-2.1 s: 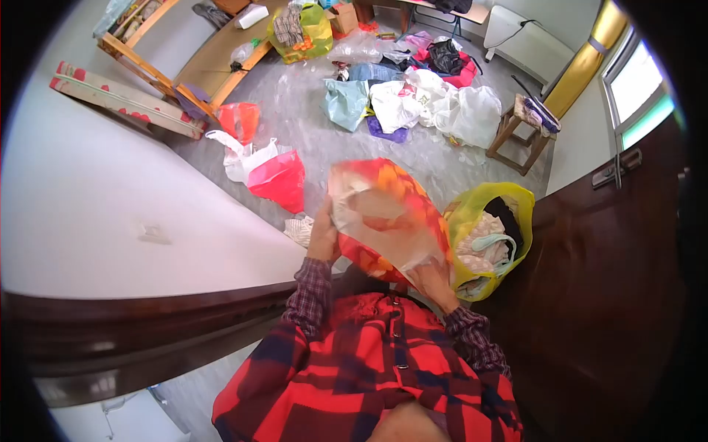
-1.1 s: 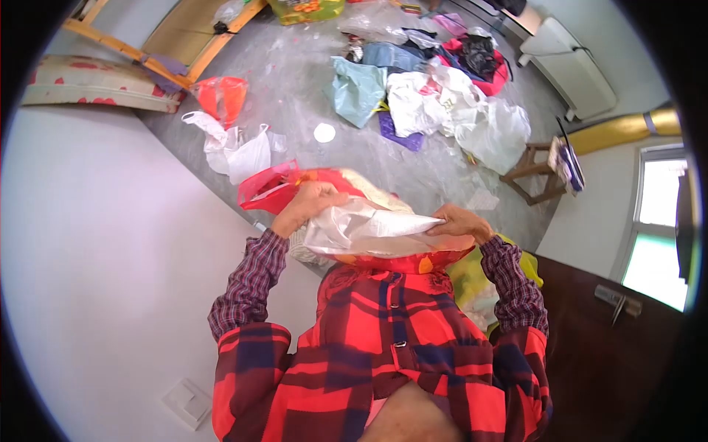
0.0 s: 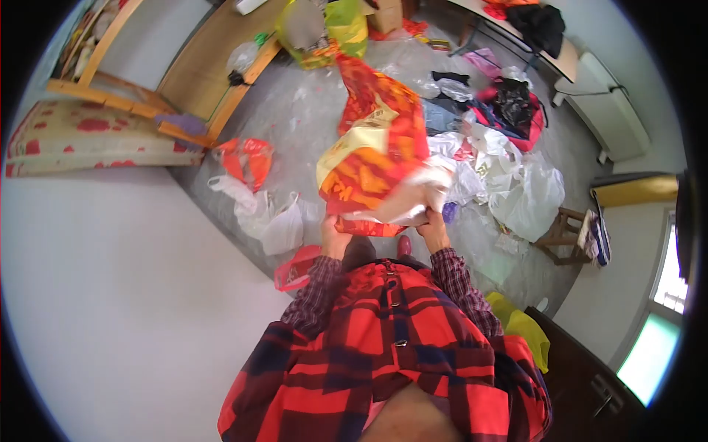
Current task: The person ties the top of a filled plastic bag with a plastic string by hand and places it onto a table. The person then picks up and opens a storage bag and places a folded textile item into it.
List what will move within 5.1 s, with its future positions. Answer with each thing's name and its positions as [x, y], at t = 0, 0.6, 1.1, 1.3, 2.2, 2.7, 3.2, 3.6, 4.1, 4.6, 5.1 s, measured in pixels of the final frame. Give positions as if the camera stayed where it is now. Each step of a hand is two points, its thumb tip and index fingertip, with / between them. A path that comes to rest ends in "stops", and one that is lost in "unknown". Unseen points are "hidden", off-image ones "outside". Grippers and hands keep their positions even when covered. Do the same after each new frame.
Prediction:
red and orange storage bag with white lining: [378, 157] [384, 154] [351, 181] [386, 207] [377, 154] [379, 164] [381, 167] [345, 179] [355, 184] [356, 184] [358, 179]
left hand: [340, 214]/[340, 208] [330, 167]/[323, 163] [325, 216]/[334, 207] [317, 190]/[319, 173] [354, 144]/[347, 149] [357, 147]/[353, 146] [357, 148]/[354, 150] [306, 143]/[307, 136] [322, 150]/[315, 155] [314, 199]/[307, 195] [361, 222]/[365, 186]
right hand: [419, 225]/[422, 213] [435, 223]/[479, 199] [409, 229]/[407, 226] [404, 204]/[398, 198] [370, 210]/[364, 185] [368, 186]/[362, 161] [367, 185]/[364, 175] [367, 233]/[367, 230] [392, 193]/[391, 172] [397, 169]/[385, 152] [386, 171]/[382, 161]

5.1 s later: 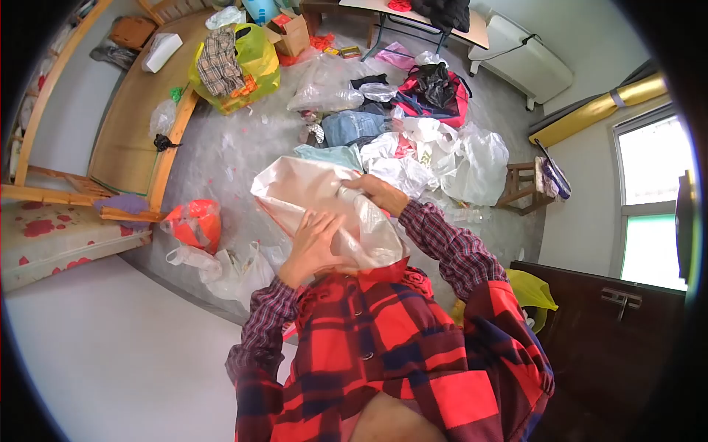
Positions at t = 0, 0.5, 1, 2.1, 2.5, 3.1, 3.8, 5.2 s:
red and orange storage bag with white lining: [330, 212] [349, 174] [304, 190] [260, 203] [227, 185] [230, 136] [203, 103] [224, 79]
large clear plastic bag: [326, 85] [326, 85] [326, 85] [326, 85] [326, 85] [326, 85] [326, 85] [335, 10]
left hand: [351, 253]/[341, 217] [290, 242]/[270, 230] [297, 204]/[295, 200] [214, 227]/[216, 217] [177, 209]/[160, 205] [196, 160]/[204, 156] [185, 117]/[194, 119] [211, 85]/[215, 92]
right hand: [352, 195]/[344, 186] [405, 168]/[409, 155] [375, 212]/[376, 205] [289, 202]/[272, 167] [243, 188]/[251, 194] [267, 117]/[266, 124] [304, 115]/[305, 125] outside

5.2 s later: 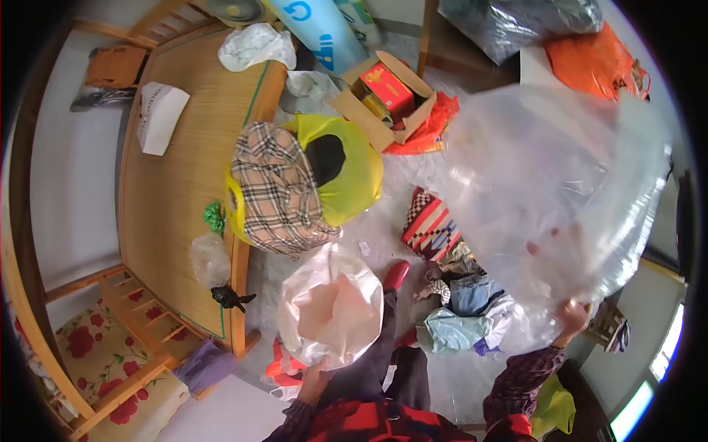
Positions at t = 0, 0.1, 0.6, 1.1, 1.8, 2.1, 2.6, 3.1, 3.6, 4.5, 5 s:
red and orange storage bag with white lining: [331, 307] [333, 306] [343, 306] [376, 286] [359, 282] [363, 283] [413, 294] [440, 312] [429, 314] [425, 327] [441, 316]
large clear plastic bag: [553, 204] [554, 179] [402, 78] [412, 115] stops
folded striped patterned textile: [429, 225] [429, 225] [429, 225] [429, 225] [444, 236] [457, 245] [500, 314] [516, 348] [450, 343] hidden hidden
left hand: [328, 359]/[332, 352] [329, 356]/[334, 349] [332, 355]/[336, 346] [356, 317]/[357, 312] [350, 321]/[341, 316] [352, 323]/[341, 314] [393, 332]/[387, 319] [419, 336]/[417, 321] [415, 346]/[416, 329] [394, 350]/[394, 332] [387, 310]/[379, 295]
right hand: [544, 252]/[544, 244] [529, 276]/[529, 261] [423, 147]/[435, 144] [438, 369]/[438, 370] [434, 249]/[436, 250] [447, 259]/[444, 256] [485, 339]/[482, 338] [480, 373]/[482, 368] [439, 342]/[426, 338] [396, 323]/[396, 316] [465, 332]/[473, 328]

